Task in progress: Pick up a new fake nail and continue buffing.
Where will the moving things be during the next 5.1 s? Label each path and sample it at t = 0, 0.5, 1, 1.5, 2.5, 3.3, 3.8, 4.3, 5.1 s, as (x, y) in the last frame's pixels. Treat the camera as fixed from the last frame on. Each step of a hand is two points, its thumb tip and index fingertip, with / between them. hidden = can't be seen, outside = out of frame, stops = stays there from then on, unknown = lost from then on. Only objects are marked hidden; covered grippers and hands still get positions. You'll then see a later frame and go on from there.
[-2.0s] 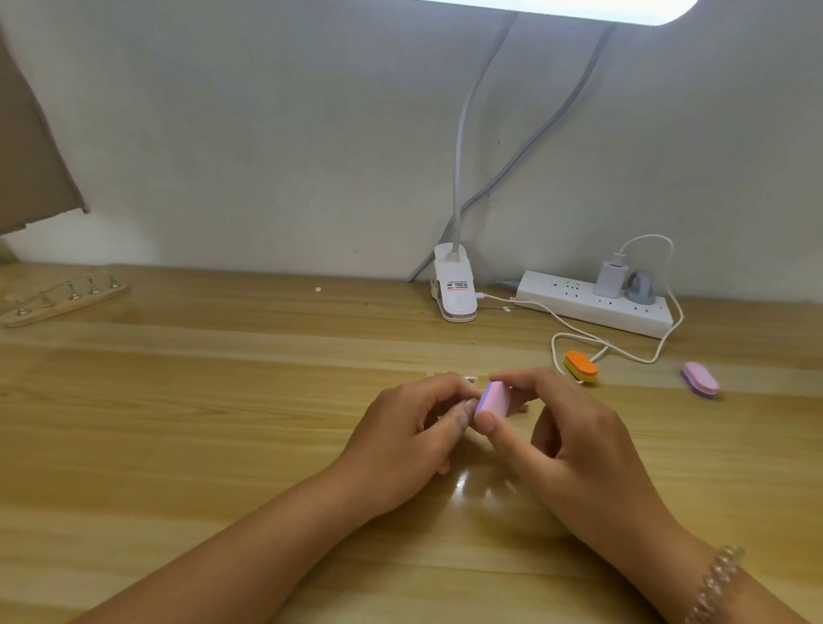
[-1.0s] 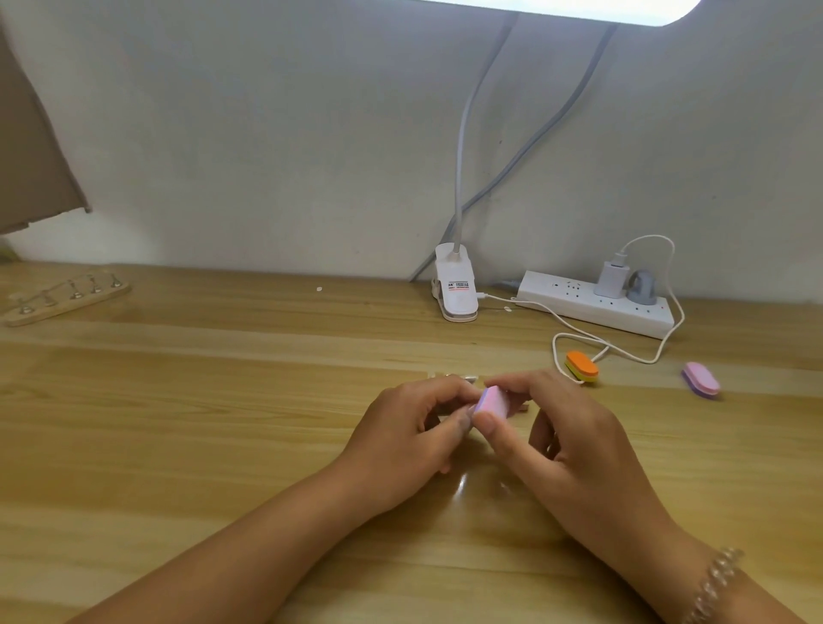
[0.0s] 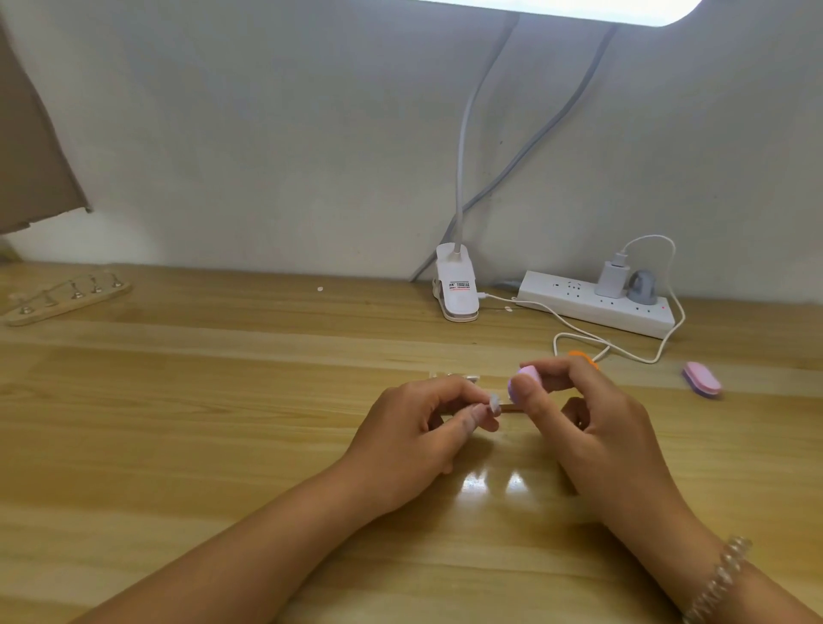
pink and purple nail buffer: (525, 382) (500, 397) (493, 405) (507, 392) (496, 404) (508, 393) (512, 400) (516, 392) (497, 400)
fake nail on metal peg: (494, 405) (492, 404) (489, 403) (487, 402) hidden hidden hidden (482, 391) hidden
left hand: (482, 408)/(498, 414) (473, 409)/(494, 416) (475, 407)/(486, 417) (477, 410)/(490, 420) (480, 411)/(495, 411) (479, 414)/(500, 401) (481, 409)/(497, 404) (472, 396)/(485, 393) (479, 404)/(497, 414)
right hand: (519, 386)/(521, 379) (486, 407)/(499, 395) (477, 425)/(496, 399) (494, 406)/(501, 391) (479, 416)/(490, 397) (482, 409)/(496, 386) (484, 411)/(511, 407) (496, 411)/(508, 389) (481, 419)/(482, 368)

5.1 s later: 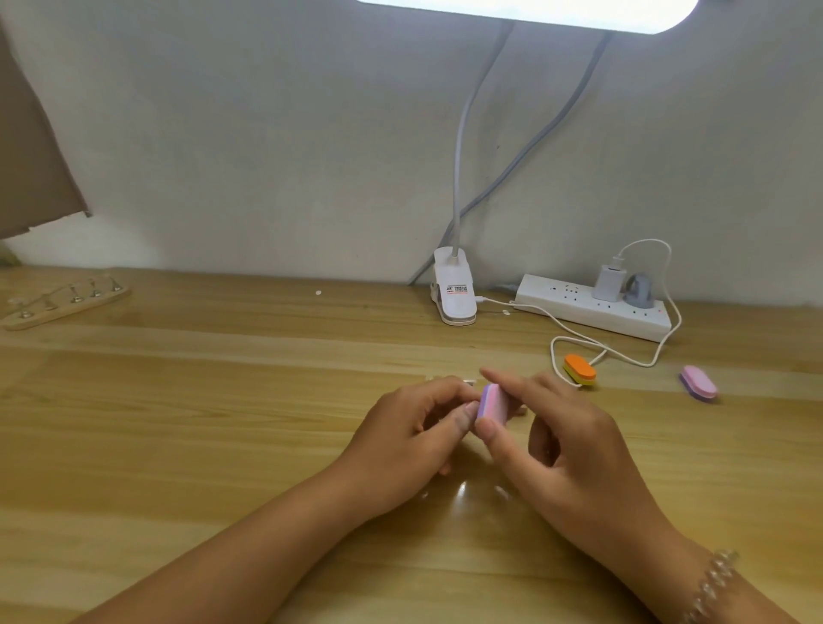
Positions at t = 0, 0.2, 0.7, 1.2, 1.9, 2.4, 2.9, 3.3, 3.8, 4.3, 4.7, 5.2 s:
pink and purple nail buffer: (492, 404) (504, 395) (491, 409) (505, 404) (507, 400) (503, 401) (568, 436) (549, 437) (570, 420) (566, 422) (547, 437) (544, 438)
fake nail on metal peg: hidden hidden hidden hidden hidden hidden (487, 408) (487, 408) (512, 392) (507, 398) (497, 391) (497, 391)
fake nail on metal peg: (469, 382) (469, 382) (469, 382) (469, 382) (469, 382) (469, 382) (469, 382) (469, 382) (469, 382) (469, 382) (469, 382) (493, 417)
wooden nail holder base: hidden hidden hidden hidden hidden hidden (502, 411) (502, 411) (464, 406) (473, 408) (476, 413) (464, 404)
left hand: (475, 408)/(493, 418) (481, 411)/(498, 427) (472, 411)/(493, 420) (486, 425)/(506, 425) (479, 416)/(495, 413) (474, 409)/(493, 409) (479, 416)/(489, 412) (478, 419)/(481, 414) (447, 403)/(430, 353) (452, 416)/(459, 375) (462, 422)/(471, 381) (448, 404)/(447, 373)
right hand: (477, 423)/(478, 371) (492, 411)/(490, 367) (474, 424)/(474, 380) (483, 413)/(486, 390) (489, 407)/(492, 392) (478, 409)/(486, 398) (554, 391)/(538, 394) (483, 424)/(492, 411) (511, 402)/(522, 395) (508, 404)/(521, 399) (491, 426)/(491, 399) (492, 425)/(499, 419)

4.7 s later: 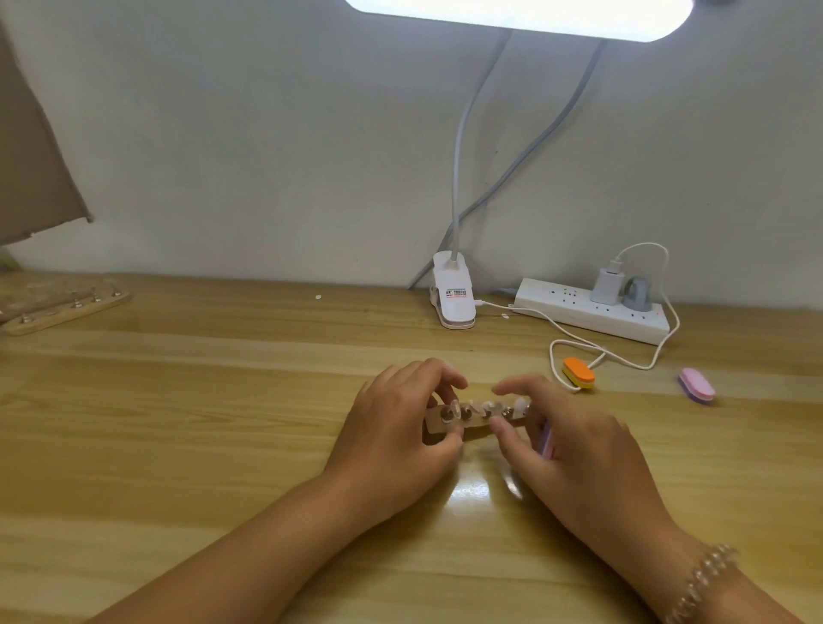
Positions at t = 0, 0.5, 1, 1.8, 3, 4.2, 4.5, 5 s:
pink and purple nail buffer: (547, 440) (544, 442) (539, 449) (543, 438) (500, 409) (505, 408) (507, 407) (495, 414)
wooden nail holder base: (476, 417) (464, 407) (455, 405) (439, 400) (439, 400) (439, 400) (439, 400) hidden
left hand: (462, 425)/(471, 385) (448, 407)/(446, 377) (482, 434)/(500, 424) (475, 426)/(486, 420) (478, 425)/(500, 423) (480, 427)/(493, 452) (481, 427)/(494, 450) (475, 417)/(489, 432)
right hand: (491, 429)/(491, 402) (492, 428)/(498, 423) (485, 436)/(486, 426) (480, 439)/(492, 378) (486, 434)/(501, 407) (488, 430)/(518, 407) (491, 428)/(520, 408) (478, 440)/(502, 409)

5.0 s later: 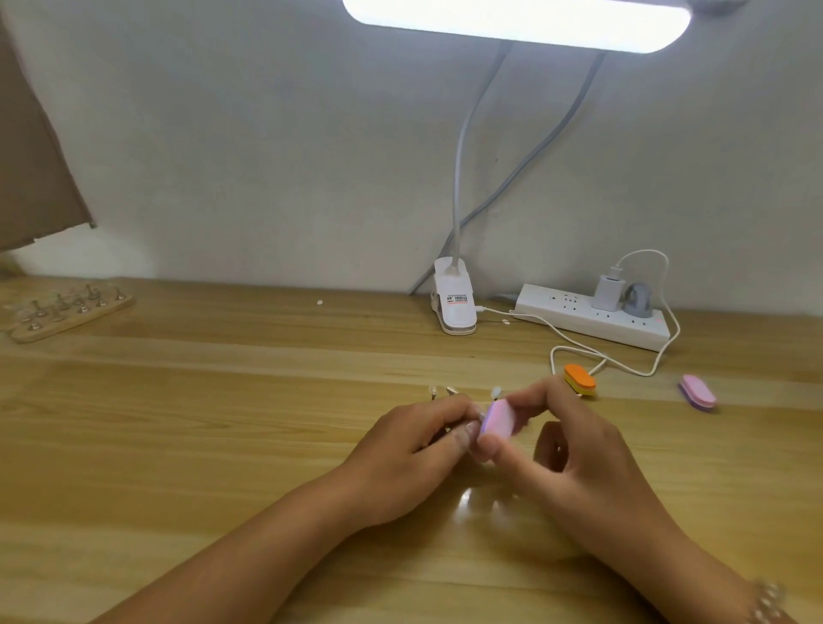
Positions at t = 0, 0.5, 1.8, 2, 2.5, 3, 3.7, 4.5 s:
pink and purple nail buffer: (496, 422) (507, 416) (507, 415) (506, 413) (490, 432) (515, 404) (484, 437) (503, 415)
left hand: (477, 425)/(491, 440) (483, 435)/(496, 459) (473, 426)/(494, 427) (478, 430)/(494, 426) (475, 432)/(502, 416) (476, 422)/(497, 417) (469, 425)/(497, 414) (473, 428)/(500, 422)
right hand: (480, 448)/(504, 417) (488, 437)/(517, 416) (484, 434)/(516, 414) (494, 433)/(515, 416) (469, 454)/(501, 430) (494, 415)/(517, 404) (466, 467)/(495, 436) (489, 439)/(512, 414)

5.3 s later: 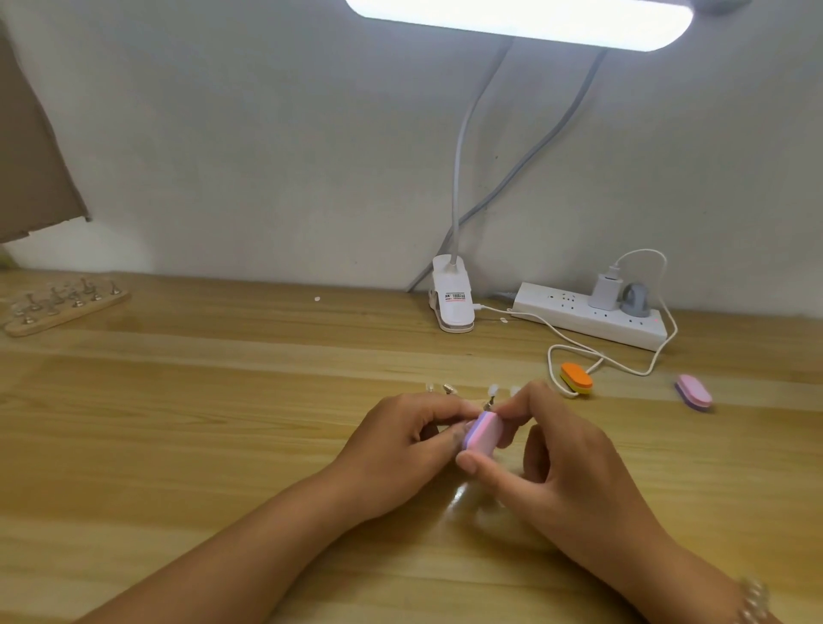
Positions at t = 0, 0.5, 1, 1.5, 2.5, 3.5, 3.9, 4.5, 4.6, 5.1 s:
pink and purple nail buffer: (482, 434) (498, 413) (496, 414) (513, 400) (496, 414) (487, 429) (484, 436) (485, 424) (497, 413) (487, 420)
right hand: (462, 466)/(498, 434) (477, 442)/(509, 416) (471, 444)/(503, 413) (494, 430)/(523, 398) (474, 443)/(501, 410) (472, 463)/(491, 417) (468, 470)/(488, 422) (469, 451)/(487, 417) (479, 442)/(497, 407) (469, 446)/(492, 420)

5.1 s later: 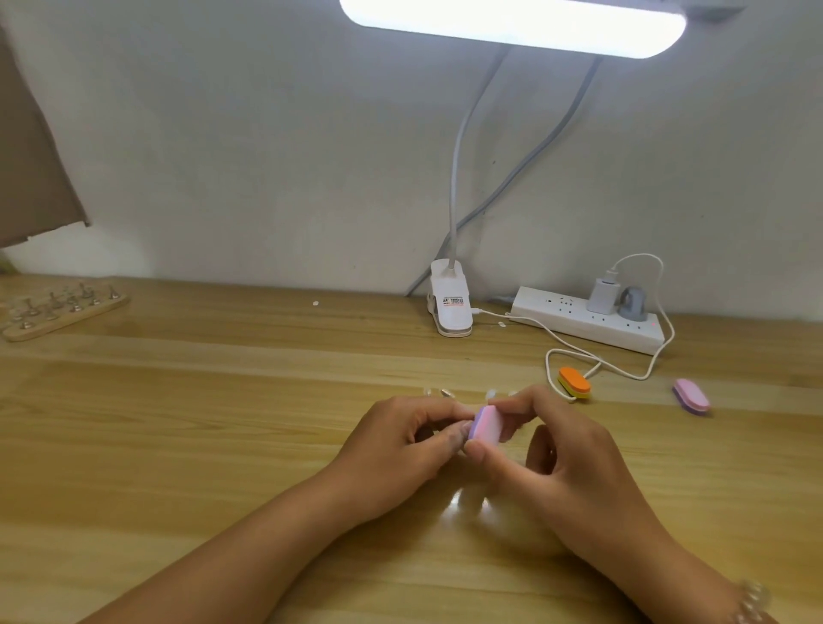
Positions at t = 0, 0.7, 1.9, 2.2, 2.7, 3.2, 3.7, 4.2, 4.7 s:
pink and purple nail buffer: (485, 426) (494, 419) (508, 407) (490, 429) (475, 441) (491, 425) (471, 448) (494, 421) (478, 439)
left hand: (466, 427)/(493, 426) (468, 429)/(485, 420) (480, 448)/(473, 442) (474, 448)/(469, 442) (472, 449)/(473, 443) (471, 441)/(471, 440) (472, 454)/(476, 444) (482, 445)/(481, 439) (477, 444)/(491, 432)
right hand: (466, 452)/(489, 425) (474, 441)/(496, 419) (502, 429)/(508, 419) (470, 453)/(495, 433) (458, 469)/(481, 437) (472, 450)/(496, 427) (454, 478)/(481, 442) (477, 441)/(500, 422) (459, 466)/(484, 433)

